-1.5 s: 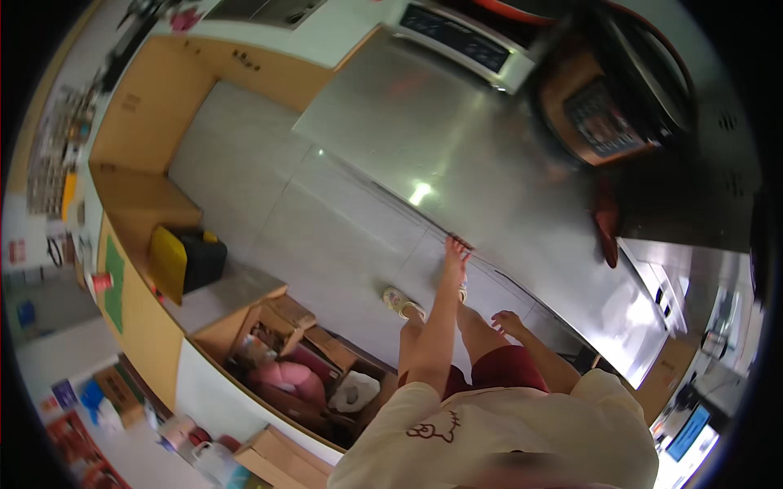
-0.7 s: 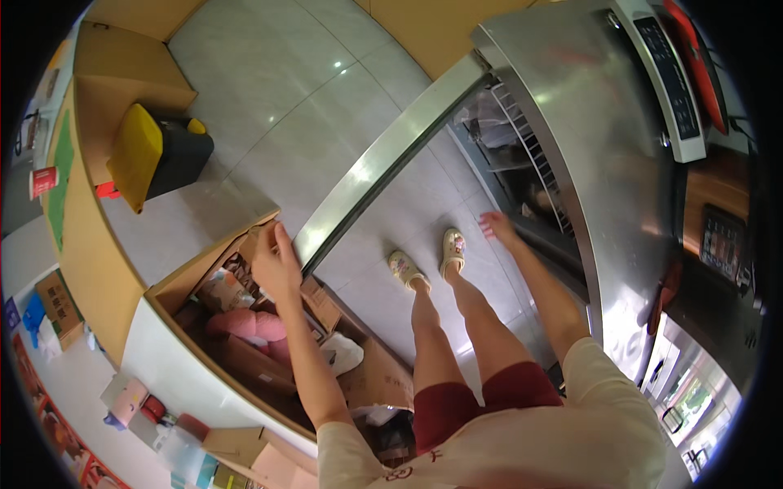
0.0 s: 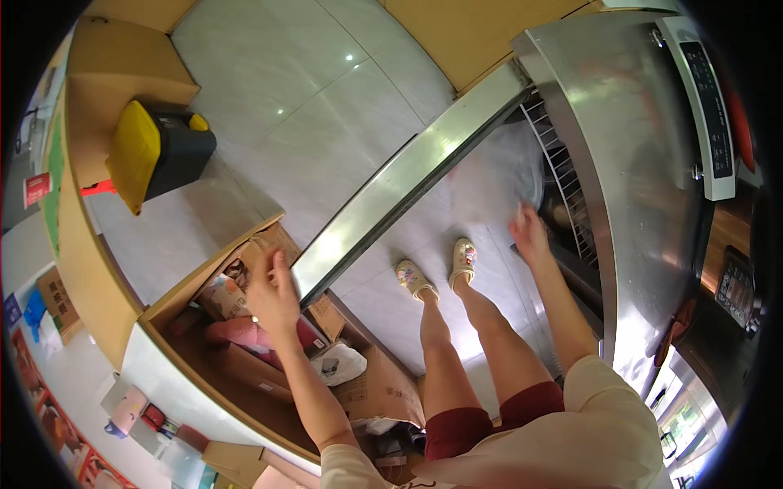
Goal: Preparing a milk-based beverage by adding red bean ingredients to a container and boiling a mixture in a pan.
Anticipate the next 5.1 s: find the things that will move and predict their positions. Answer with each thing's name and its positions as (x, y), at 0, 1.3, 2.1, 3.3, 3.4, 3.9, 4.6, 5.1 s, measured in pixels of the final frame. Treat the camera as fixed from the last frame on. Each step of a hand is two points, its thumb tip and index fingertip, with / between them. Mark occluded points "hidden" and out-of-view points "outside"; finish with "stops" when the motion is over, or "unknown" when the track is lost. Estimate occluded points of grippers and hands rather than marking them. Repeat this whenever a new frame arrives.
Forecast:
stainless steel fridge door: (410, 181) hidden hidden hidden hidden hidden (224, 112) (224, 112)
square steel container lid: hidden hidden hidden hidden hidden (42, 152) (72, 109) (55, 113)
left hand: (279, 253)/(277, 249) (506, 184)/(523, 210) unknown

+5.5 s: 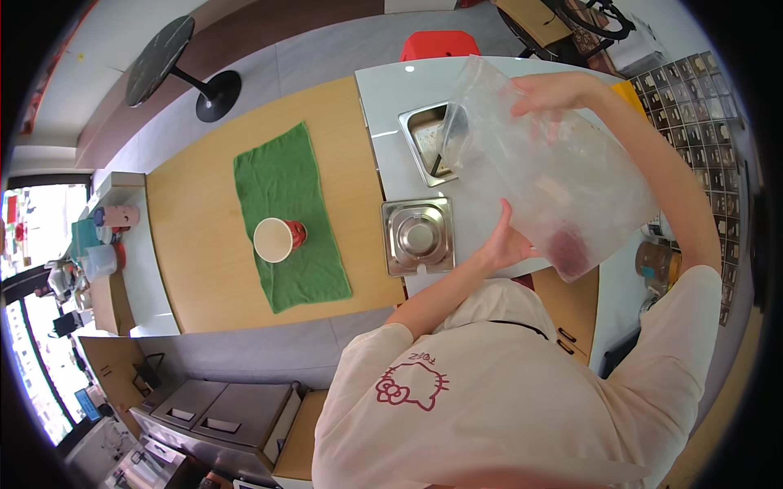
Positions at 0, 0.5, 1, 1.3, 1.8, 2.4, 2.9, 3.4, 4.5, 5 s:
clear plastic ingredient bag: (544, 171) (544, 165) (548, 156) (548, 145) (542, 128) (523, 105) (499, 90) (505, 99) (506, 94) (500, 90)
left hand: (500, 196)/(552, 205) (494, 190)/(556, 201) (496, 187)/(558, 196) (497, 177)/(561, 182) (462, 188)/(456, 181) (425, 135)/(426, 135) (418, 142)/(413, 145) (415, 142)/(411, 146) (413, 138)/(413, 143) (408, 140)/(408, 145)
right hand: (517, 117)/(502, 100) (510, 99)/(492, 80) (668, 117)/(622, 106) (584, 231)/(615, 183) (600, 193)/(620, 155) (596, 159)/(613, 116) (573, 90)/(567, 66) (592, 121)/(585, 96) (607, 149)/(598, 125) (612, 145)/(605, 131)

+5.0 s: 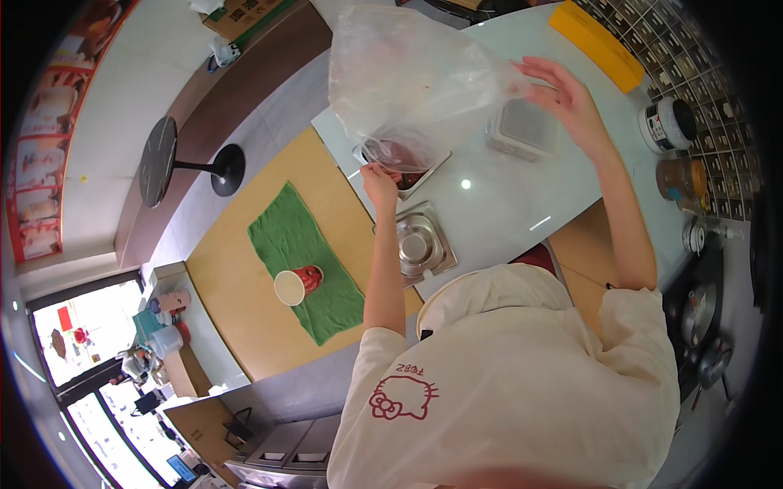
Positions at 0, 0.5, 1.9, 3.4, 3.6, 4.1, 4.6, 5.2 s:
clear plastic ingredient bag: (418, 86) (417, 85) (502, 131) (505, 351) (456, 360) (357, 408) (365, 359) hidden
left hand: (376, 162)/(379, 165) (376, 161)/(380, 165) (403, 162)/(404, 155) (434, 395)/(429, 387) (412, 405)/(406, 399) (448, 431)/(450, 431) (436, 408)/(439, 404) (452, 409)/(457, 407)
right hand: (536, 84)/(524, 74) (536, 81)/(529, 77) (580, 167)/(591, 147) (554, 353)/(544, 348) (496, 353)/(483, 351) (374, 392)/(360, 396) (396, 349)/(383, 346) (401, 255)/(398, 248)

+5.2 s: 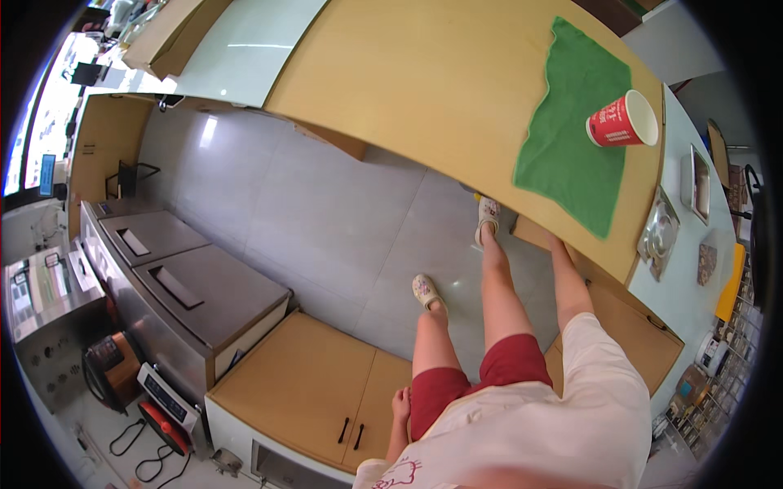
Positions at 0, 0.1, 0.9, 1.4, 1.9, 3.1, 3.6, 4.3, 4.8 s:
square steel container lid: (658, 235) (658, 235) (658, 235) (654, 233) (696, 252) (731, 229) hidden hidden hidden
left hand: (407, 387)/(409, 389) (406, 384)/(407, 385) (386, 344)/(384, 346) (610, 220)/(603, 215) (651, 246)/(646, 245) (725, 219)/(712, 218) outside unknown
right hand: (544, 208)/(545, 200) (532, 204)/(534, 196) (536, 333)/(536, 328) (652, 287)/(648, 279) (682, 251)/(678, 239) (706, 333)/(704, 331) outside outside outside

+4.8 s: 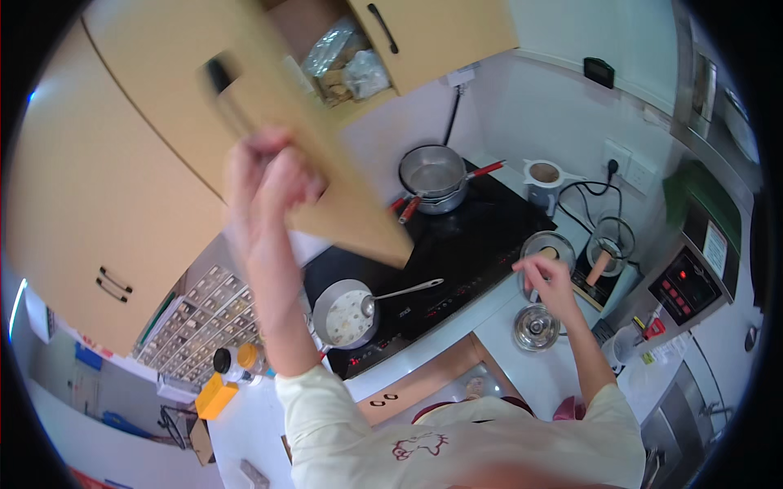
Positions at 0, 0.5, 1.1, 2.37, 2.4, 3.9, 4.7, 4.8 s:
wooden cabinet door with black handle: (288, 141) (118, 283) (117, 287) (241, 70) (241, 70) (241, 70) hidden hidden
white and green milk carton: hidden (247, 119) (244, 129) outside outside (670, 342) (669, 349) (669, 349)
white and green milk carton: (663, 336) (663, 336) (663, 336) (663, 336) (663, 336) (539, 407) outside outside
left hand: (273, 154)/(273, 138) (104, 402)/(96, 383) (83, 385)/(75, 372) (650, 365)/(653, 354) (655, 374)/(661, 363) (520, 418)/(542, 390) outside outside
right hand: (523, 266)/(515, 271) (279, 130)/(284, 121) (233, 128)/(255, 94) outside outside (666, 353)/(681, 336) outside outside

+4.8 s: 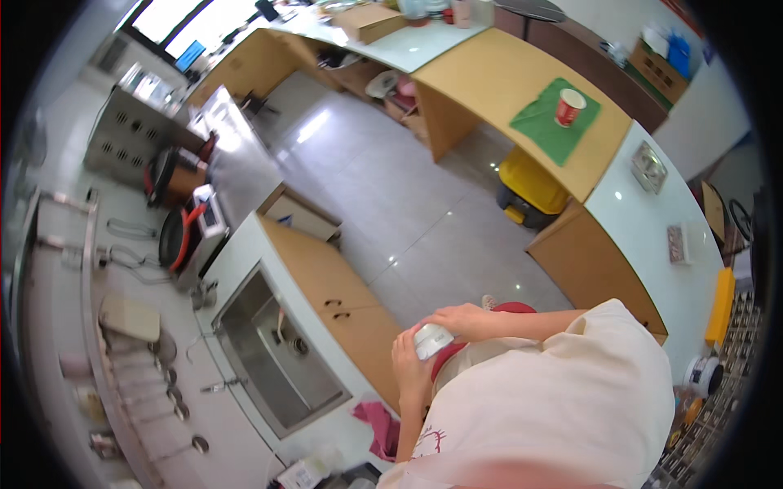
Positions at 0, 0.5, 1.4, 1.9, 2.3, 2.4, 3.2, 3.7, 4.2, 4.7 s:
white and green milk carton: (433, 341) (480, 213) (501, 183) hidden hidden hidden hidden hidden hidden hidden
left hand: (436, 349)/(415, 327) (405, 327)/(402, 327) (392, 296)/(390, 299) (398, 270)/(395, 271) (400, 285)/(397, 281) (405, 269)/(404, 265) (523, 284)/(515, 283) (587, 452)/(581, 452) (597, 461)/(594, 460) (585, 463)/(583, 463)
right hand: (454, 346)/(426, 327) (500, 237)/(501, 210) (504, 203)/(509, 183) (493, 229)/(497, 223) (528, 251)/(531, 250) (535, 261)/(536, 267) (540, 410)/(542, 410) outside outside outside

